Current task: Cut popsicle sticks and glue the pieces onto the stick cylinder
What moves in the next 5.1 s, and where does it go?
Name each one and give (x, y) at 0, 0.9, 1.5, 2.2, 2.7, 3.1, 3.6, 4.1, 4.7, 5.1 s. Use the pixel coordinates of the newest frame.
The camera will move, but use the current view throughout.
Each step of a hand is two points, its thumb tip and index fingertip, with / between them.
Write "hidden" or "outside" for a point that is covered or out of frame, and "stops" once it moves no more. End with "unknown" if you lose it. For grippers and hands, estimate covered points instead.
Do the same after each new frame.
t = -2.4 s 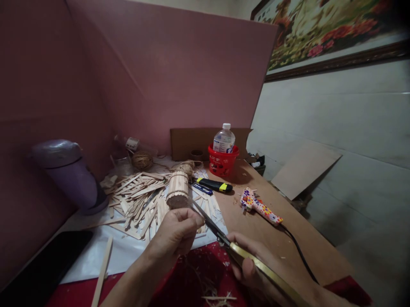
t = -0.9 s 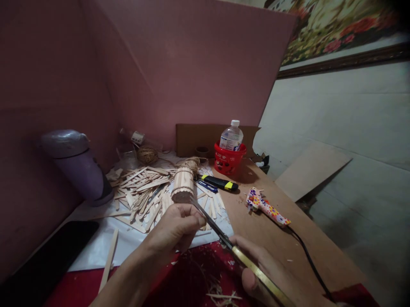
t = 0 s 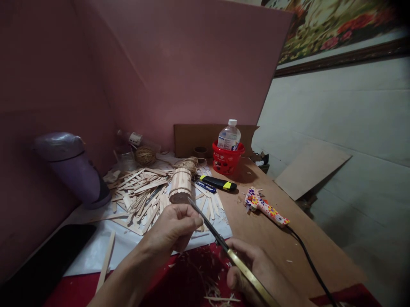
large brass-handled scissors: (231, 254) (238, 261) (232, 260) (238, 266) (238, 267) (240, 272) (242, 278) (241, 279) (243, 283) (249, 266)
small popsicle stick piece: (202, 221) (202, 227) (198, 226) (201, 226) (201, 227) (203, 227) (204, 231) (206, 233) (208, 235) (209, 231)
left hand: (205, 217)/(195, 225) (204, 225)/(189, 230) (199, 225)/(187, 226) (202, 226)/(186, 230) (200, 227)/(189, 230) (203, 228)/(192, 230) (205, 229)/(192, 231) (207, 232)/(194, 235) (210, 233)/(196, 235) (211, 230)/(196, 234)
right hand: (222, 272)/(222, 266) (249, 280)/(219, 266) (229, 283)/(218, 277) (247, 298)/(222, 278) (253, 304)/(227, 284) outside/(228, 285) outside/(233, 291) outside/(234, 290) outside/(232, 291) (235, 287)/(233, 271)

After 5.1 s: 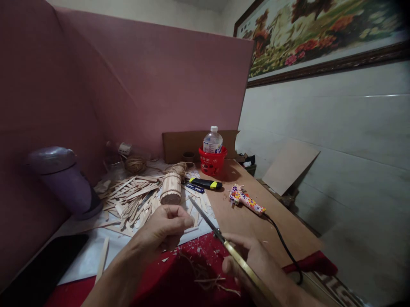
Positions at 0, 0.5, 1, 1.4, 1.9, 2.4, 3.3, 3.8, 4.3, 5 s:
large brass-handled scissors: (227, 245) (214, 219) (223, 205) stops
small popsicle stick piece: (193, 221) (192, 215) (187, 210) (191, 198) (192, 200) (188, 205) (187, 208) (188, 210) (189, 212) (186, 209)
left hand: (195, 219)/(184, 225) (193, 211)/(183, 219) (189, 205)/(184, 216) (183, 214)/(185, 202) (184, 203)/(178, 203) (185, 208)/(184, 205) (191, 207)/(190, 211) (191, 210)/(188, 215) (193, 210)/(189, 217) (188, 204)/(185, 210)
right hand: (215, 262)/(217, 254) (222, 220)/(218, 218) (185, 206)/(185, 208) (189, 194)/(188, 198) (193, 195)/(190, 199) (189, 202)/(191, 205) (187, 204)/(190, 207) (187, 208)/(189, 210) (187, 211)/(190, 213) (184, 207)/(190, 214)

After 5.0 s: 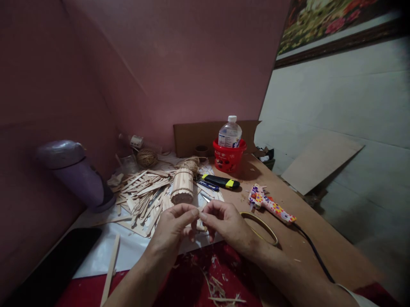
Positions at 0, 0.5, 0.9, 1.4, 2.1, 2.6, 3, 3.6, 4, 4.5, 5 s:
right hand: (196, 213)/(204, 219) (199, 208)/(203, 216) (199, 210)/(204, 216) (202, 211)/(206, 216) (201, 209)/(203, 210) (201, 210)/(204, 212) stops

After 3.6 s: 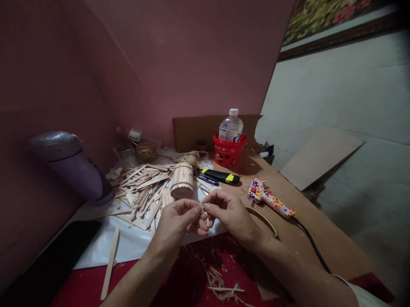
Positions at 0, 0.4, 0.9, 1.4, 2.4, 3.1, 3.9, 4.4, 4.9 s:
left hand: (206, 206)/(203, 211) (204, 204)/(202, 211) (205, 205)/(203, 212) (206, 206)/(203, 209) (201, 199)/(197, 206) (202, 202)/(200, 205) (203, 201)/(199, 209) stops
right hand: (201, 205)/(205, 205) (201, 206)/(204, 206) (201, 205)/(205, 207) (202, 203)/(206, 207) (202, 203)/(202, 210) stops

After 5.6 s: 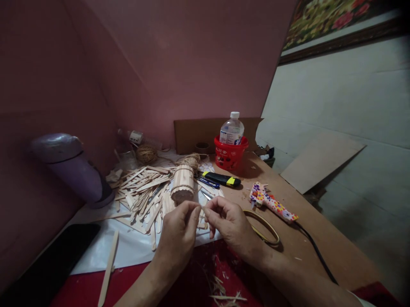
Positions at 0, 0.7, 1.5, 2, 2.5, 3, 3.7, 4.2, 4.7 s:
small popsicle stick piece: (202, 207) (203, 207) (202, 206) (202, 208) (201, 208) (201, 208) (206, 201) (210, 198) (209, 199)
left hand: (200, 207)/(202, 212) (199, 208)/(203, 211) (196, 207)/(200, 212) (199, 206)/(203, 215) (199, 206)/(201, 214) (198, 206)/(199, 214) (194, 202)/(193, 210) (203, 210)/(200, 200) (202, 203)/(197, 204)
right hand: (204, 209)/(207, 216) (204, 208)/(207, 217) (203, 208)/(208, 216) (205, 210)/(206, 218) (203, 209)/(206, 217) (203, 209)/(207, 217) (205, 201)/(209, 208) (210, 197)/(212, 205) (211, 200)/(210, 207)

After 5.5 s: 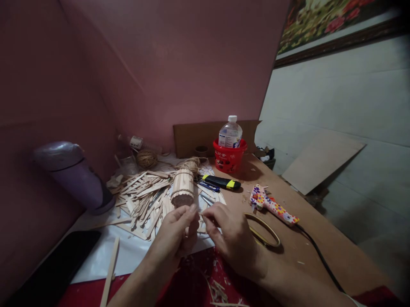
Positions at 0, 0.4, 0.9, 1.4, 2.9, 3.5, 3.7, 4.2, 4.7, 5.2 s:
left hand: (199, 204)/(194, 221) (200, 209)/(193, 223) (203, 211)/(199, 226) (198, 210)/(193, 209) (201, 221)/(200, 211) (204, 217)/(201, 211) (206, 218)/(202, 217) (205, 216)/(201, 216) (205, 216)/(203, 217) (205, 217)/(202, 221)
right hand: (207, 217)/(202, 221) (209, 219)/(199, 218) (201, 212)/(207, 221) (206, 206)/(210, 216) (206, 209)/(209, 218) (206, 209)/(209, 219) (205, 210)/(207, 219) (206, 209)/(210, 218) (205, 211)/(208, 220) (205, 212)/(210, 221)

